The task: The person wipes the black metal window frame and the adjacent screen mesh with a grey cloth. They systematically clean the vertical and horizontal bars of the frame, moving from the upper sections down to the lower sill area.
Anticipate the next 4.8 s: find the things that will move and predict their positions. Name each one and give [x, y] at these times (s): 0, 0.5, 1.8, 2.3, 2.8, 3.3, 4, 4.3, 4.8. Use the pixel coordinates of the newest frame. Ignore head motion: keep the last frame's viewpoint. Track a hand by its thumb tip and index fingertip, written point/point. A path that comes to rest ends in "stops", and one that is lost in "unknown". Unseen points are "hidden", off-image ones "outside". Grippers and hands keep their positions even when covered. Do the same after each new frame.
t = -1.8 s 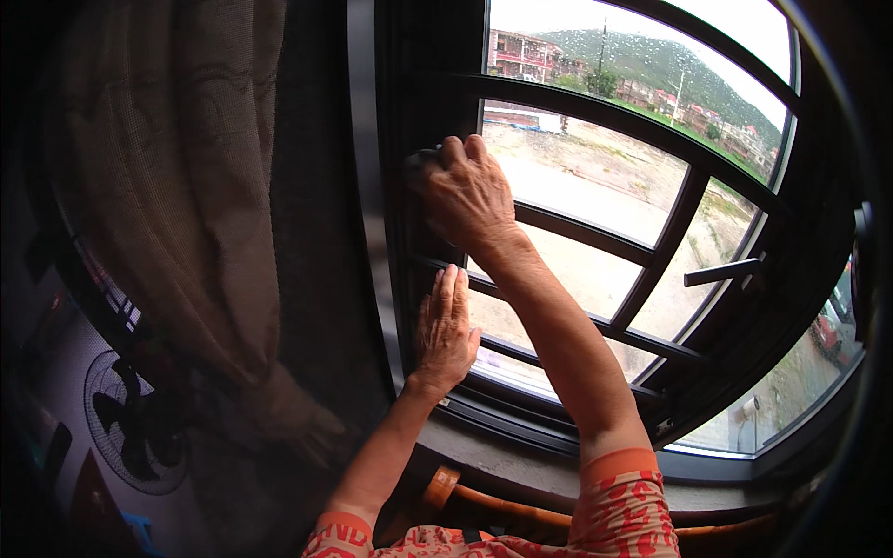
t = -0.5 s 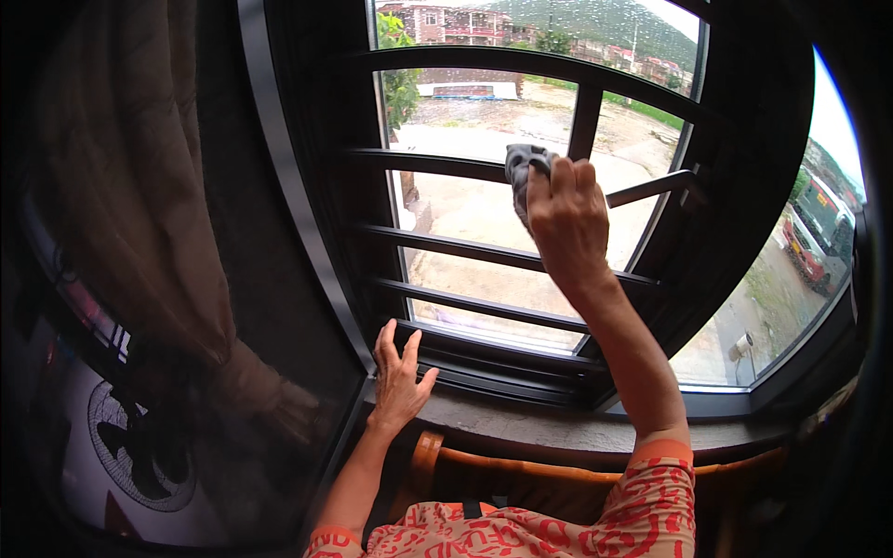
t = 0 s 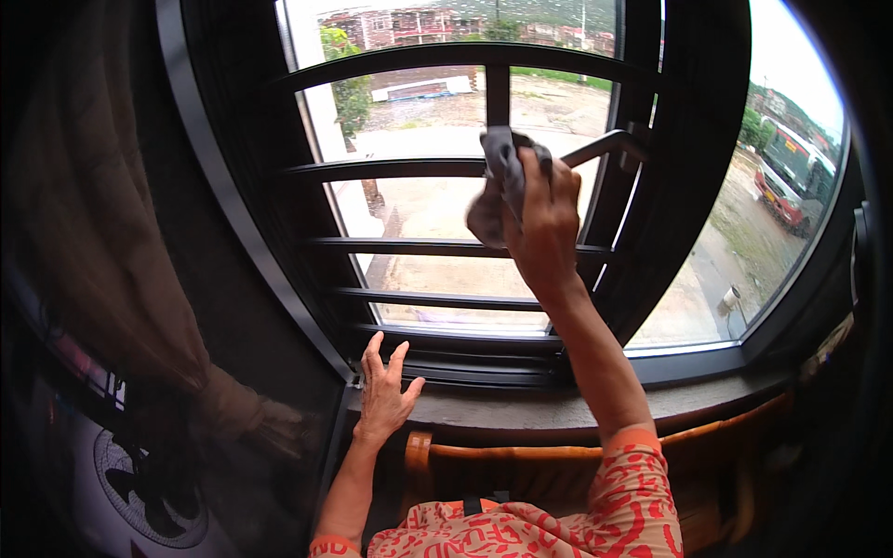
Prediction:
grey cloth: [502, 179] [495, 248] [580, 256] [527, 259] [560, 255] [595, 248] [580, 253] [584, 235] [567, 261]
left hand: [422, 381]/[406, 344] [444, 388]/[434, 349] [434, 407]/[424, 372] [451, 407]/[442, 375] [455, 414]/[449, 381] [458, 417]/[455, 386] [471, 413]/[473, 383] [485, 406]/[489, 377] [472, 430]/[471, 406]
right hand: [508, 193]/[524, 151] [507, 247]/[512, 218] [589, 246]/[585, 239] [531, 245]/[523, 230] [575, 254]/[566, 229] [606, 255]/[607, 237] [592, 254]/[589, 238] [597, 234]/[594, 224] [579, 261]/[573, 238]

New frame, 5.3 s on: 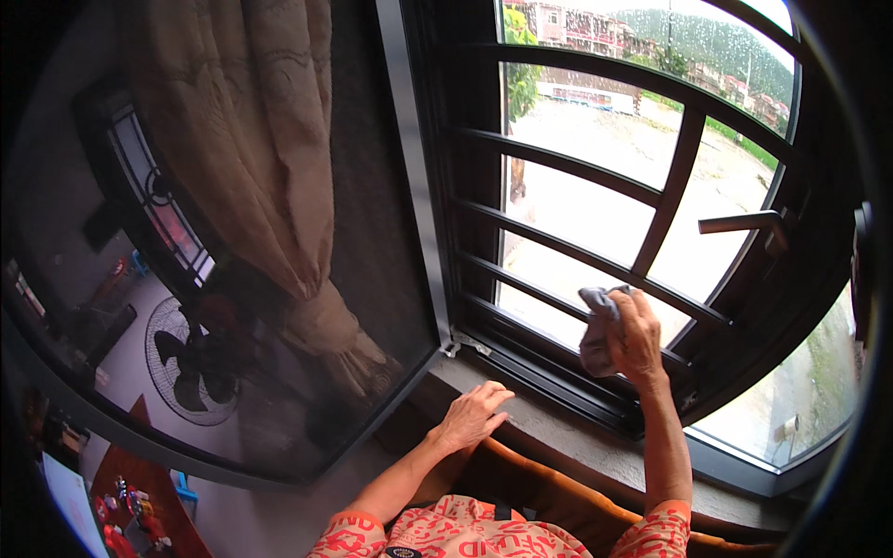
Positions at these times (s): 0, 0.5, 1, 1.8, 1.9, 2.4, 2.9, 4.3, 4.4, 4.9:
grey cloth: [599, 326] [436, 73] [405, 104] [419, 62] [415, 88] [432, 185] [430, 90] [431, 175] [431, 182] [435, 155]
left hand: [503, 413]/[508, 392] [437, 365]/[438, 347] [442, 334]/[442, 302] [457, 301]/[450, 254] [455, 303]/[447, 255] [454, 301]/[449, 255] [456, 299]/[456, 262] [454, 303]/[450, 267] [454, 303]/[450, 268] [453, 303]/[446, 276]
right hand: [612, 323]/[609, 295] [455, 80]/[454, 44] [410, 118]/[421, 90] [393, 89]/[417, 49] [392, 112]/[422, 66] [430, 201]/[434, 164] [433, 124]/[428, 98] [438, 204]/[431, 171] [439, 208]/[431, 176] [443, 184]/[437, 149]

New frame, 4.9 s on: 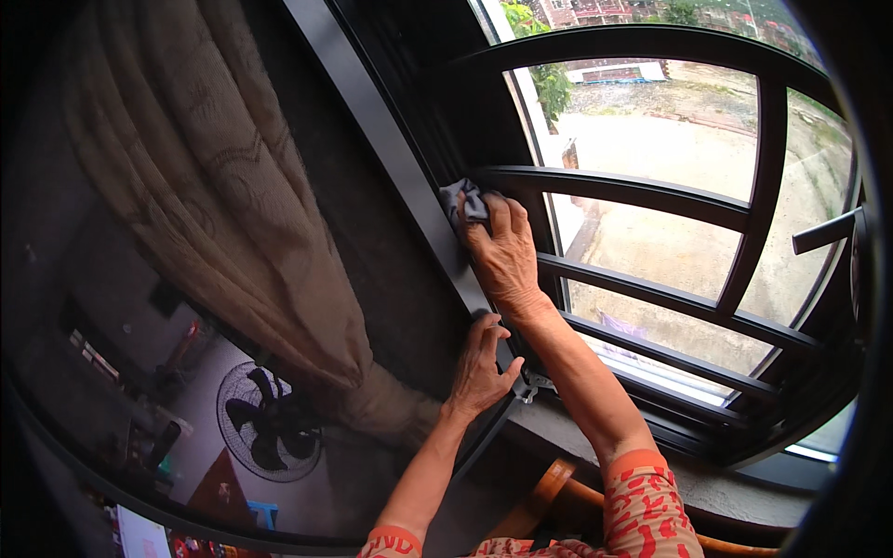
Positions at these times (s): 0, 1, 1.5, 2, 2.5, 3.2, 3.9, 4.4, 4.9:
grey cloth: [463, 204] [449, 239] [464, 262] [464, 261] [481, 271] [483, 242] [487, 264] [497, 291] [489, 267]
left hand: [517, 359]/[505, 334] [518, 362]/[504, 335] [518, 364]/[504, 339] [520, 368]/[507, 342] [524, 379]/[515, 345] [518, 427]/[513, 407] [516, 454]/[513, 436] [512, 468]/[511, 451] [507, 474]/[507, 458]
right hand: [480, 233]/[463, 196] [458, 258]/[450, 210] [470, 270]/[462, 239] [462, 277]/[459, 238] [492, 296]/[487, 263] [489, 273]/[486, 255] [493, 286]/[478, 257] [504, 320]/[496, 287] [500, 293]/[485, 263]

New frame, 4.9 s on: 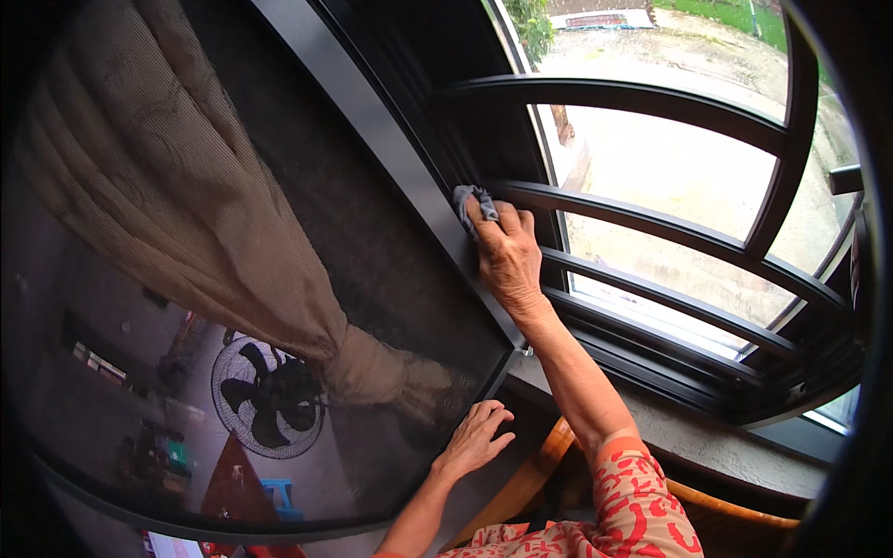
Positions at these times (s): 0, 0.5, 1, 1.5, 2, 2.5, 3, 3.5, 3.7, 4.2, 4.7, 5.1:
grey cloth: [473, 206] [502, 270] [491, 234] [495, 216] [482, 230] [495, 264] [492, 256] [507, 288] [514, 305] [509, 285] [516, 275] [513, 311]
left hand: [510, 437]/[509, 420] [511, 443]/[510, 424] [501, 451]/[500, 434] [500, 453]/[498, 435] [499, 454]/[499, 437] [504, 453]/[504, 436] [499, 456]/[498, 439] [496, 456]/[496, 439] [493, 458]/[492, 441] stops
right hand: [489, 236]/[468, 202] [512, 292]/[509, 286] [502, 260]/[492, 228] [507, 242]/[502, 209] [496, 262]/[483, 223] [505, 295]/[496, 266] [501, 287]/[490, 247] [510, 310]/[508, 287] [520, 302]/[526, 290] [511, 281]/[519, 264] [517, 298]/[520, 271] [514, 312]/[517, 292]

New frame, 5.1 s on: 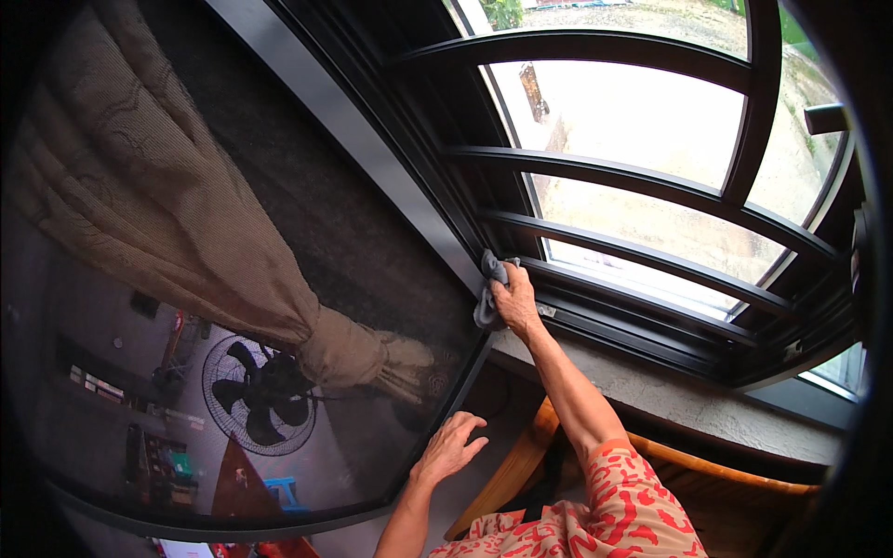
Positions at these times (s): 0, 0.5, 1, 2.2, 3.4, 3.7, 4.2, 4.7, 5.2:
grey cloth: [491, 283] [463, 244] [469, 254] [433, 167] [295, 9] [338, 49] [411, 55] [502, 34] [661, 40]
left hand: [484, 441]/[482, 425] [493, 434]/[493, 416] [491, 436]/[490, 418] [498, 418]/[493, 400] [479, 402]/[476, 385] [489, 406]/[488, 388] [498, 407]/[496, 388] [509, 411]/[510, 390] [531, 414]/[536, 395]
right hand: [492, 285]/[494, 264] [475, 253]/[458, 227] [475, 284]/[467, 241] [443, 217]/[427, 158] [299, 52]/[271, 19] [336, 97]/[323, 39] [408, 91]/[398, 73] [500, 70]/[485, 52] [656, 75]/[632, 35]

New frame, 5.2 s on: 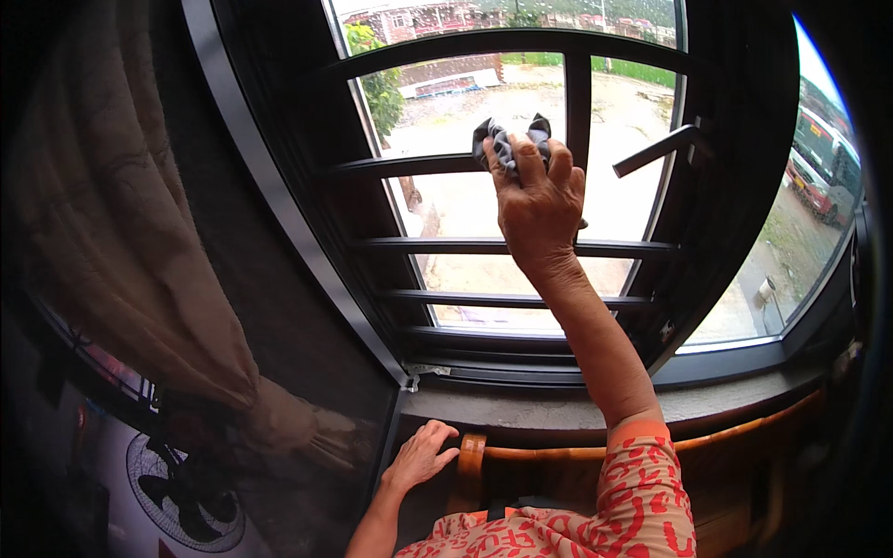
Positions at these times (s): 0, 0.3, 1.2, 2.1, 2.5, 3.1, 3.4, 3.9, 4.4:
grey cloth: [511, 145] [551, 219] [689, 241] [659, 282] [643, 288] [537, 287] [508, 286] [563, 289] [477, 294]
left hand: [455, 451]/[454, 435] [474, 451]/[473, 435] [551, 442]/[550, 426] [570, 450]/[568, 436] [578, 455]/[577, 441] [536, 467]/[531, 453] [515, 470]/[509, 457] [536, 465]/[533, 451] [516, 466]/[510, 454]
right hand: [506, 171]/[490, 146] [541, 237]/[541, 230] [677, 256]/[687, 244] [657, 304]/[652, 288] [644, 306]/[637, 290] [538, 308]/[522, 299] [509, 305]/[487, 288] [568, 317]/[554, 297] [490, 314]/[468, 308]

